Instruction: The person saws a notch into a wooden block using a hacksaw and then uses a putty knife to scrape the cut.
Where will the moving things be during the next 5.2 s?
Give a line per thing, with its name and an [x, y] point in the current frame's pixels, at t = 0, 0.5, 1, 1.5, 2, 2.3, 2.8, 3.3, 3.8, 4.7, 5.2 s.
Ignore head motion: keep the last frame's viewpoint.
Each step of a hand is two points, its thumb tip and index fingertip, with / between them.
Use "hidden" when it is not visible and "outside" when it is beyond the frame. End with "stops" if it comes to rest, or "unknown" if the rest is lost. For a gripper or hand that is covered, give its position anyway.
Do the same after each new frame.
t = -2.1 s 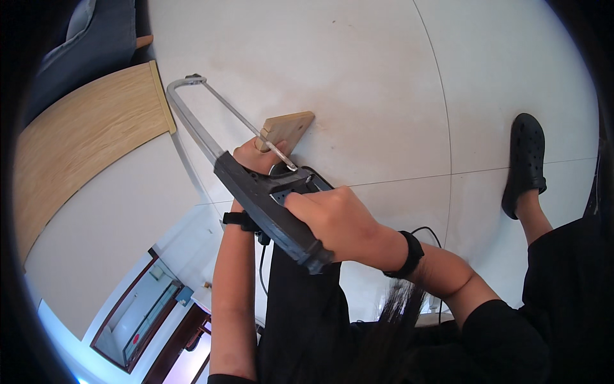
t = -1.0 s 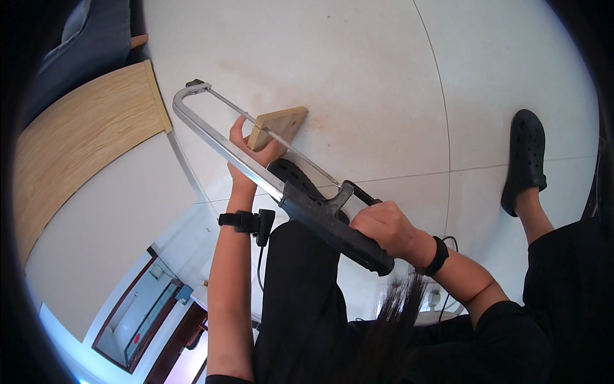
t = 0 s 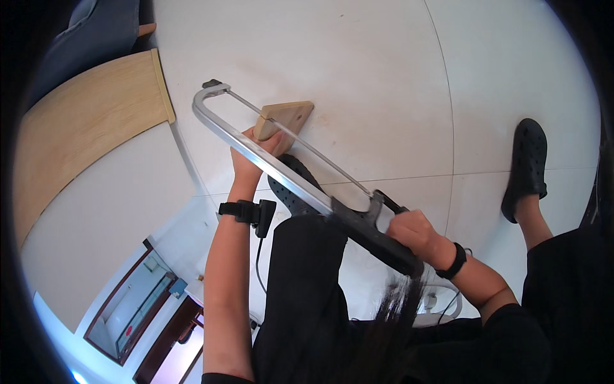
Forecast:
hacksaw with silver frame and black handle: [324, 205] [306, 204] [301, 199] [236, 127] [237, 119] [251, 135] [259, 136] [265, 136] [281, 159] [291, 166] [273, 142]
square wooden block with screws: [284, 123] [279, 123] [292, 125] [303, 122] [291, 106] [296, 114] [288, 106] [292, 107] [288, 108] [291, 109] [300, 110]
left hand: [282, 135]/[269, 132] [277, 134]/[264, 133] [286, 140]/[275, 137] [286, 148]/[279, 139] [273, 131]/[271, 120] [291, 129]/[286, 126] [286, 119]/[274, 121] [288, 122]/[277, 118] [284, 119]/[268, 117] [277, 115]/[272, 118] [289, 120]/[280, 121]
right hand: [385, 242]/[386, 237] [379, 252]/[385, 246] [369, 246]/[374, 239] [296, 188]/[298, 172] [290, 174]/[284, 152] [310, 189]/[318, 179] [315, 199]/[324, 193] [326, 199]/[333, 193] [348, 223]/[356, 218] [357, 232]/[364, 224] [334, 219]/[342, 209]

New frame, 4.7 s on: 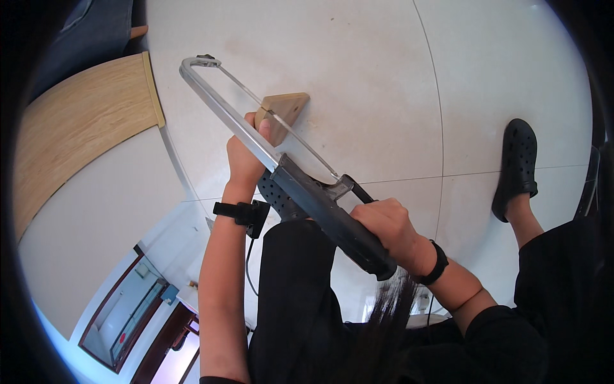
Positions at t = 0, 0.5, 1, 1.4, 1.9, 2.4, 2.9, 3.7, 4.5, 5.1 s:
hacksaw with silver frame and black handle: [283, 170] [265, 146] [279, 161] [288, 170] [282, 168] [274, 164] [274, 165] [262, 127] [332, 104] [367, 133]
square wooden block with screws: [281, 113] [290, 115] [289, 115] [293, 117] [281, 112] [279, 113] [280, 114] [289, 110] [301, 108] [347, 118]
left hand: [268, 120]/[263, 122] [279, 124]/[270, 125] [278, 124]/[267, 126] [283, 128]/[273, 125] [268, 118]/[259, 118] [263, 117]/[255, 118] [262, 116]/[254, 116] [276, 123]/[268, 119] [303, 114]/[291, 113] [338, 133]/[336, 131]
right hand: [349, 235]/[356, 227] [327, 223]/[334, 213] [343, 230]/[350, 222] [346, 236]/[354, 228] [347, 228]/[355, 223] [349, 232]/[355, 221] [344, 232]/[353, 219] [326, 209]/[332, 184] [367, 197]/[376, 202] [393, 263]/[403, 267]

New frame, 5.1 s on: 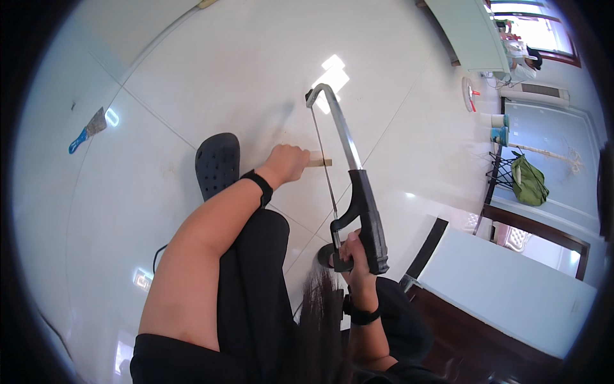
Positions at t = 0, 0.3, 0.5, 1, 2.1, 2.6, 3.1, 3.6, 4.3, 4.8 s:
hacksaw with silver frame and black handle: [358, 176] [378, 180] [491, 176] [526, 211] [326, 196] [345, 218] stops
square wooden block with screws: [314, 160] [343, 150] [382, 108] [485, 115] [435, 132] [500, 118] [451, 101] [446, 123] [466, 153] [475, 150]
left hand: [300, 163]/[297, 160] [323, 153]/[325, 152] [363, 104]/[359, 101] [473, 104]/[488, 105] [421, 137]/[432, 121] [484, 122]/[476, 105] [425, 107]/[419, 92] [434, 131]/[423, 103] [453, 165]/[448, 139] [457, 157]/[451, 147]
right hand: [349, 236]/[350, 241] [365, 247]/[371, 251] [455, 252]/[451, 258] [506, 228]/[494, 237] [312, 231]/[311, 232] unknown

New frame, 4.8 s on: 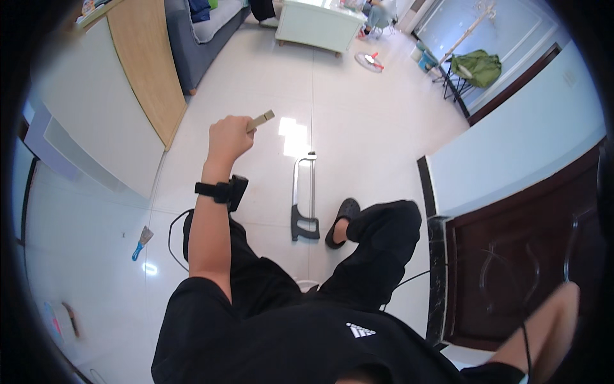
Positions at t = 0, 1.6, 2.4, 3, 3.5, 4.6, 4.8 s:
square wooden block with screws: [258, 121] [264, 125] [272, 110] [255, 120] [293, 137] [348, 104] [350, 107]
left hand: [251, 130]/[249, 130] [258, 129]/[256, 126] [263, 121]/[261, 114] [247, 127]/[251, 119] [286, 147]/[287, 138] outside outside
right hand: [561, 299]/[575, 273] [476, 216]/[467, 214] [526, 208]/[530, 205] [425, 145]/[427, 78] [324, 144]/[324, 120] [378, 111]/[360, 108] [380, 114]/[361, 112]

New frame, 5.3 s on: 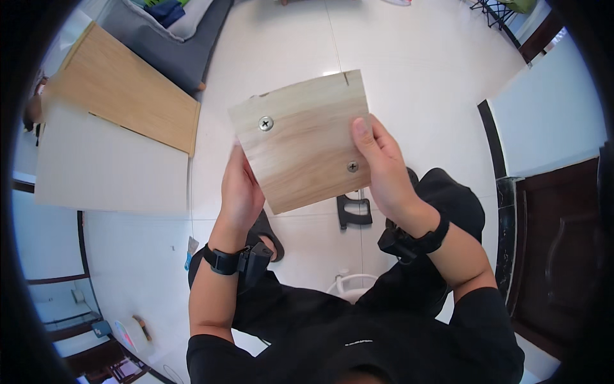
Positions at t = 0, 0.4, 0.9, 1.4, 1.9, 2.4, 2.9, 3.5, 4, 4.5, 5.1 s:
square wooden block with screws: [307, 140] [285, 145] [295, 156] [297, 161] [298, 170] [304, 141] [303, 153] [298, 166] [298, 145] [289, 152] [291, 151]
left hand: [241, 143]/[266, 130] [258, 137]/[265, 132] [262, 146]/[269, 134] [267, 147]/[276, 138] [269, 155]/[290, 143] [276, 143]/[267, 128] [283, 162]/[261, 147] [279, 160]/[260, 145] [274, 163]/[256, 111] [263, 158]/[261, 114] [261, 152]/[265, 117]
right hand: [360, 116]/[338, 128] [328, 118]/[310, 134] [335, 149]/[318, 149] [336, 167]/[320, 157] [329, 183]/[314, 163] [321, 146]/[324, 129] [322, 175]/[319, 148] [320, 175]/[315, 156] [320, 169]/[310, 152] [314, 179]/[308, 152] [317, 173]/[309, 150]

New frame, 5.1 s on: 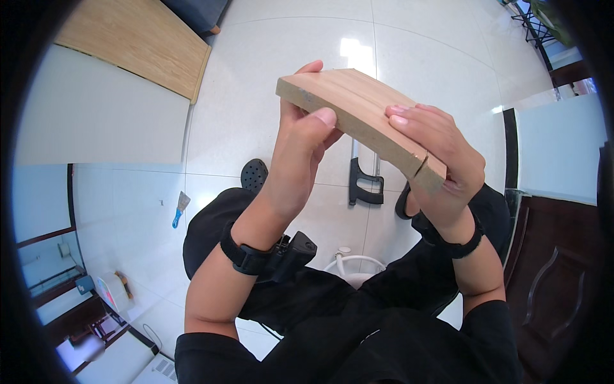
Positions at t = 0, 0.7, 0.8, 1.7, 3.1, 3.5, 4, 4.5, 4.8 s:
square wooden block with screws: [362, 117] [374, 110] [374, 120] [364, 173] [359, 143] [359, 143] [380, 148] [370, 137] [353, 155]
left hand: [326, 109]/[320, 64] [354, 127]/[317, 72] [335, 116]/[303, 69] [354, 127]/[343, 127] [348, 120]/[337, 106] [347, 117]/[336, 107] [94, 115]/[111, 92] [135, 222]/[130, 220] [192, 230]/[182, 220]
right hand: [386, 154]/[394, 123] [394, 142]/[405, 112] [392, 143]/[405, 120] [403, 126]/[362, 106] [397, 119]/[386, 98] [391, 126]/[385, 100] [422, 133]/[419, 126] [400, 119]/[402, 120] [366, 133]/[375, 135]

